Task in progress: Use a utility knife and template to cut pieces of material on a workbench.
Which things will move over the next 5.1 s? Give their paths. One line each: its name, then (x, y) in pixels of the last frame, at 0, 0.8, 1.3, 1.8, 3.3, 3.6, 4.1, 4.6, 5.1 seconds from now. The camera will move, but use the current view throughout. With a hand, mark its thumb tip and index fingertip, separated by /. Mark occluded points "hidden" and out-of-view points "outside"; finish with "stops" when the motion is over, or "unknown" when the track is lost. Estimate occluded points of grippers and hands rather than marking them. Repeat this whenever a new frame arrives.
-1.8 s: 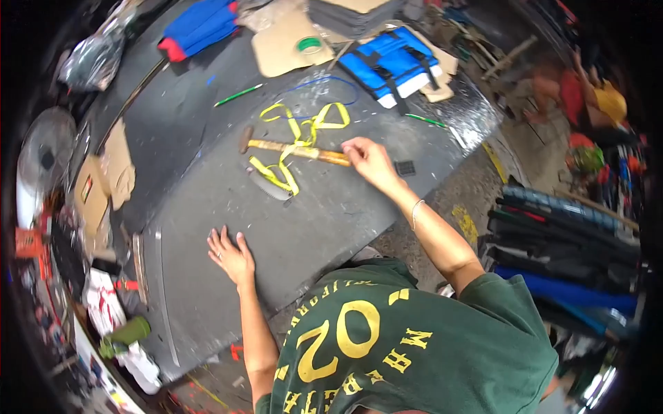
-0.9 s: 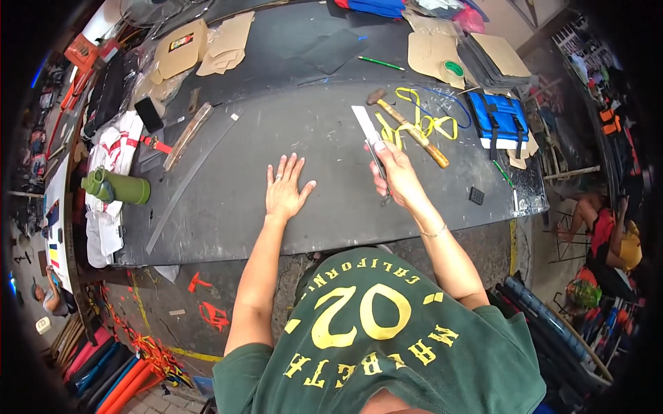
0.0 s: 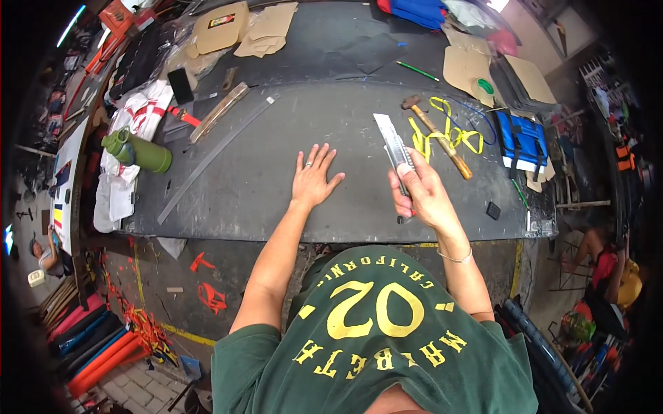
utility knife: (397, 155) (516, 215) (525, 188) (522, 179) (478, 186) stops
rounded cardboard template with pen markings: (530, 79) (530, 79) (530, 79) (530, 79) (530, 79) (531, 77) (484, 120) (468, 133) (468, 133)
right hand: (403, 167)/(392, 154) (510, 219)/(510, 222) (525, 188)/(525, 203) (523, 178)/(521, 190) (521, 108)/(531, 101) (518, 99)/(530, 85) (460, 143)/(459, 143) (510, 107)/(512, 104) (524, 96)/(528, 92)

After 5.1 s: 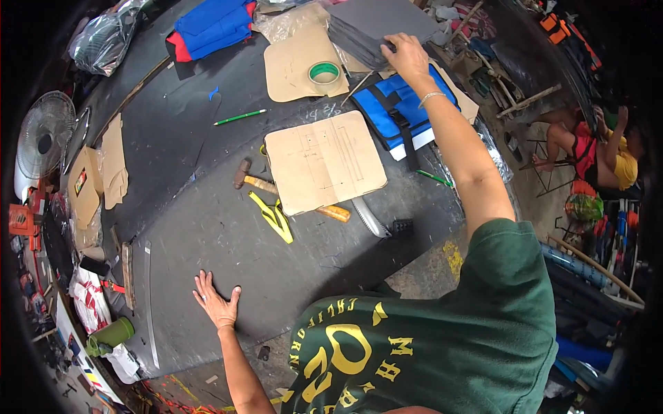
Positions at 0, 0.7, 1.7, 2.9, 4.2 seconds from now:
gray rounded foam sheet: (383, 18) (384, 24) (376, 37) (234, 298) (228, 296)
left hand: (241, 289)/(211, 273) (240, 290)/(210, 274) (241, 282)/(212, 269) (217, 303)/(194, 296) (218, 309)/(210, 303)
right hand: (387, 47)/(390, 37) (417, 31)/(416, 35) (401, 64)/(404, 54) (284, 278)/(286, 262) (273, 288)/(279, 275)

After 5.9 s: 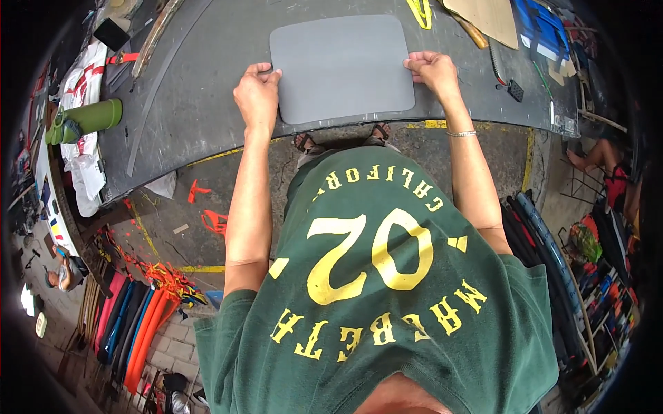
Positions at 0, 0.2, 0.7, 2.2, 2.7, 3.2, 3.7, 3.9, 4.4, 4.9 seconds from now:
rounded cardboard template with pen markings: (485, 16) (485, 16) (485, 16) (485, 16) (348, 21) (346, 64) (344, 67) stops
left hand: (281, 72)/(268, 67) (280, 72)/(268, 67) (282, 71)/(276, 67) (272, 70)/(267, 63) (323, 38)/(290, 21) (284, 58)/(275, 54) (286, 64)/(273, 59) (285, 64)/(274, 59) (280, 63)/(270, 58) (279, 64)/(268, 60)
right hand: (409, 62)/(413, 58) (409, 62)/(413, 58) (413, 61)/(418, 56) (463, 16)/(465, 11) (367, 84)/(364, 61) (406, 69)/(414, 56) stops

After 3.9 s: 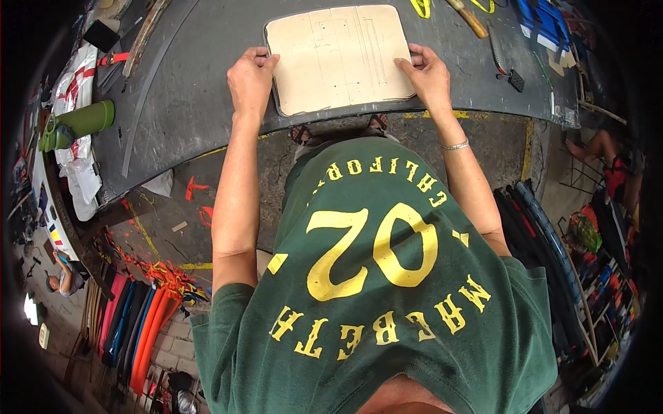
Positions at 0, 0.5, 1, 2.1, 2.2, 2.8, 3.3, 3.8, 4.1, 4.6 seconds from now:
left hand: (279, 57)/(267, 51) (273, 56)/(263, 51) (272, 56)/(260, 53) (275, 60)/(271, 55) (274, 60)/(270, 54) (271, 62)/(265, 57) (319, 79)/(332, 67) (354, 112)/(352, 91) (354, 112)/(352, 91) (349, 114)/(350, 93)
right hand: (401, 60)/(411, 50) (406, 56)/(414, 48) (405, 57)/(411, 48) (405, 57)/(414, 53) (404, 58)/(413, 54) (403, 59)/(410, 57) (404, 59)/(413, 58) (352, 19)/(349, 6) (333, 16)/(333, 8) (333, 21)/(330, 11)

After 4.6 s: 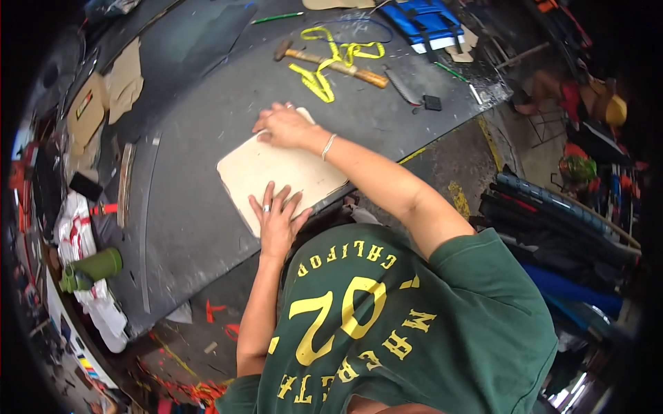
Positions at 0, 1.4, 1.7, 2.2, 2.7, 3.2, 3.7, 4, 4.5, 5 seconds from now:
utility knife: (402, 88) (402, 88) (402, 88) (402, 88) (402, 88) (402, 88) (391, 90) (390, 93) (409, 115) (394, 152)
rounded cardboard template with pen markings: (280, 172) (278, 182) (278, 182) (278, 182) (278, 182) (278, 182) (278, 182) (278, 182) (278, 182) (301, 159)
tape-wrapped metal bar weight: (124, 184) (124, 184) (136, 168) (145, 157) (272, 160) (279, 166) (262, 176) stops
left hand: (311, 213)/(304, 196) (176, 194)/(167, 191) (143, 186)/(127, 188) (149, 179)/(138, 180) (266, 182)/(248, 173) (262, 188)/(244, 178) (243, 235)/(226, 230) (239, 241)/(223, 239) (243, 216)/(243, 212) (249, 151)/(236, 146)
right hand: (266, 139)/(261, 131) (326, 181)/(294, 153) (339, 171)/(308, 144) (342, 169)/(312, 142) (324, 184)/(308, 158) (307, 187)/(303, 174) (396, 100)/(407, 86) (394, 102)/(407, 87) (407, 119)/(407, 119) (383, 149)/(377, 149)

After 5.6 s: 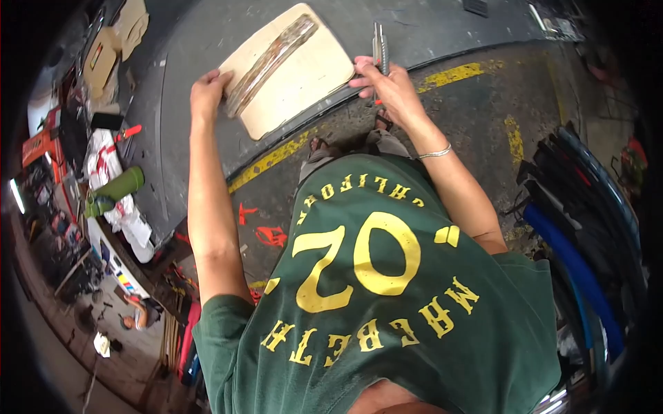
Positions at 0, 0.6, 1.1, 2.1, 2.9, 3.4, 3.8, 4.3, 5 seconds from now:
utility knife: (380, 58) (390, 53) (411, 57) (402, 59) (402, 54) (405, 52) (396, 55) stops
rounded cardboard template with pen markings: (287, 70) (293, 76) (279, 80) (288, 78) (282, 82) (304, 69) (297, 70) (273, 81) (287, 82)
left hand: (235, 71)/(224, 72) (270, 58)/(253, 53) (260, 61)/(259, 61) (256, 59)/(254, 61) (266, 74)/(261, 79) (251, 71)/(247, 75) (242, 68)/(239, 70) (246, 65)/(245, 66) (244, 64)/(244, 65)
right hand: (365, 64)/(363, 63) (385, 64)/(400, 59) (405, 63)/(413, 60) (396, 64)/(402, 62) (395, 67)/(408, 61) (390, 70)/(406, 64) stops

